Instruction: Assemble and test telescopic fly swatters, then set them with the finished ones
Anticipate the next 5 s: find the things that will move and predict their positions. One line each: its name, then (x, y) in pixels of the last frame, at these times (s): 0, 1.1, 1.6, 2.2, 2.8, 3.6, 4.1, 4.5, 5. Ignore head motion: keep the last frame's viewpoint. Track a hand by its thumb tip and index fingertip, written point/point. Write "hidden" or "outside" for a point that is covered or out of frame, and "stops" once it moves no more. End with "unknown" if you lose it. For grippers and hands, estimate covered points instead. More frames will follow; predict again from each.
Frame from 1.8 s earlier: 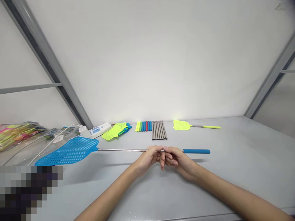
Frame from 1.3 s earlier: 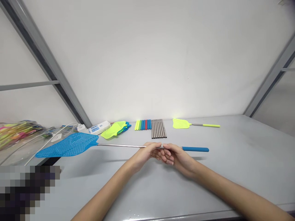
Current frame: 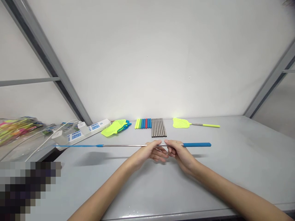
blue telescopic fly swatter: (132, 145) (130, 145) (128, 144) (128, 144) (126, 144) (132, 147) (132, 146) (132, 145) (128, 145)
left hand: (161, 141)/(168, 152) (161, 140)/(170, 149) (161, 141)/(169, 148) (160, 142)/(165, 146) (160, 142)/(163, 145) (162, 142)/(166, 153) (162, 142)/(167, 152) (162, 141)/(165, 153) (162, 141)/(162, 152)
right hand: (167, 141)/(174, 152) (167, 140)/(170, 151) (167, 140)/(166, 150) (166, 142)/(161, 146) (165, 143)/(161, 146) (166, 142)/(166, 152) (167, 140)/(166, 152) (168, 139)/(167, 152) (167, 140)/(168, 151)

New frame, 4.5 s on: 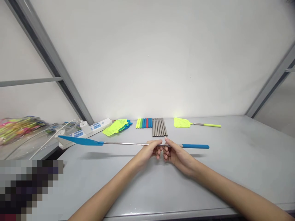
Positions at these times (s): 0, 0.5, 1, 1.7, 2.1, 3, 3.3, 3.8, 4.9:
blue telescopic fly swatter: (133, 144) (129, 144) (130, 144) (130, 143) (130, 141) (129, 139) (128, 138) (128, 140) (128, 145)
left hand: (163, 141)/(166, 152) (163, 140)/(163, 151) (166, 140)/(169, 153) (164, 143)/(157, 152) (163, 140)/(157, 145) (156, 137)/(149, 142) (154, 137)/(146, 141) (154, 138)/(147, 143) (164, 143)/(160, 156)
right hand: (168, 139)/(167, 151) (168, 140)/(169, 150) (170, 138)/(170, 155) (166, 142)/(176, 152) (166, 140)/(177, 149) (168, 137)/(180, 145) (169, 137)/(182, 144) (170, 138)/(181, 146) (166, 143)/(172, 155)

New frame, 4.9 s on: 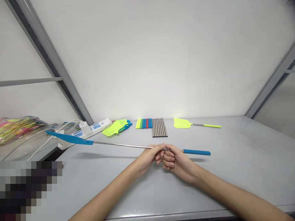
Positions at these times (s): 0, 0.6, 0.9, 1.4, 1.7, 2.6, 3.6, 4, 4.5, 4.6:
blue telescopic fly swatter: (128, 145) (125, 146) (124, 147) (120, 149) (118, 149) (114, 149) (116, 147) (119, 147) (123, 148) (122, 148)
left hand: (164, 144)/(160, 157) (167, 145)/(162, 157) (165, 146)/(161, 158) (165, 145)/(167, 158) (165, 146)/(167, 158) (167, 144)/(164, 157) (163, 143)/(161, 159) (164, 143)/(162, 162) stops
right hand: (167, 144)/(173, 156) (167, 142)/(173, 156) (167, 142)/(172, 156) (168, 142)/(175, 156) (169, 143)/(175, 156) (169, 140)/(174, 158) (166, 143)/(173, 160) stops

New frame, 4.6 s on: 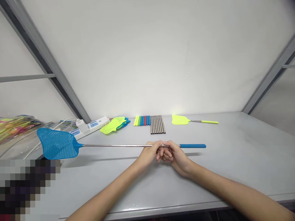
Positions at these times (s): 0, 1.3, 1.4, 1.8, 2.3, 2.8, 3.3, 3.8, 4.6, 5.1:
blue telescopic fly swatter: (119, 145) (117, 150) (116, 150) (113, 150) (112, 149) (111, 148) (112, 143) (111, 142) (113, 138) (113, 137)
left hand: (162, 141)/(160, 157) (165, 142)/(160, 155) (165, 142)/(162, 156) (168, 145)/(169, 154) (163, 142)/(157, 154) (160, 137)/(152, 150) (156, 136)/(148, 146) (153, 136)/(144, 143) (149, 135)/(141, 142) (147, 135)/(139, 141)
right hand: (164, 143)/(171, 158) (165, 143)/(172, 154) (166, 144)/(172, 155) (166, 144)/(172, 154) (164, 142)/(172, 151) (166, 137)/(178, 143) (166, 135)/(177, 142) (166, 135)/(178, 142) (169, 134)/(181, 141) (170, 133)/(183, 140)

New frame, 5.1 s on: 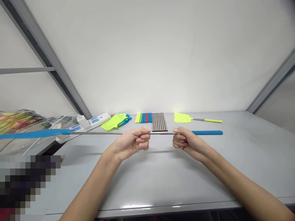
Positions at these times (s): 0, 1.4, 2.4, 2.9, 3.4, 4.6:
blue telescopic fly swatter: (114, 133) (115, 137) (109, 140) (105, 140) (103, 139) (111, 143)
left hand: (150, 131)/(141, 137) (165, 137)/(157, 151) (164, 142)/(161, 157) (163, 142)/(164, 158) (163, 138)/(175, 151) (162, 136)/(173, 153)
right hand: (174, 131)/(188, 138) (167, 136)/(172, 153) (167, 140)/(175, 158) (166, 137)/(173, 158) (166, 138)/(159, 148) (166, 137)/(173, 154)

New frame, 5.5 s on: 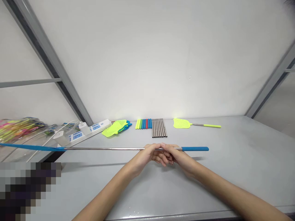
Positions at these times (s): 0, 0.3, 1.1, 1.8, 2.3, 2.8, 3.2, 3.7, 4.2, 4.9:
blue telescopic fly swatter: (108, 149) (110, 150) (114, 148) (115, 148) (113, 148) (115, 149) (109, 153) (111, 152) (112, 151) (115, 148)
left hand: (163, 143)/(173, 158) (162, 143)/(171, 160) (162, 144)/(169, 157) (161, 144)/(168, 159) (161, 145)/(167, 162) (161, 144)/(167, 160) (164, 146)/(164, 161) (165, 145)/(160, 156) (163, 144)/(154, 153) (160, 144)/(151, 152)
right hand: (165, 143)/(170, 159) (165, 143)/(170, 159) (165, 144)/(167, 158) (165, 143)/(166, 161) (165, 143)/(167, 160) (164, 144)/(170, 160) (166, 146)/(177, 157) (169, 145)/(180, 155) (169, 143)/(182, 152) (170, 142)/(182, 150)

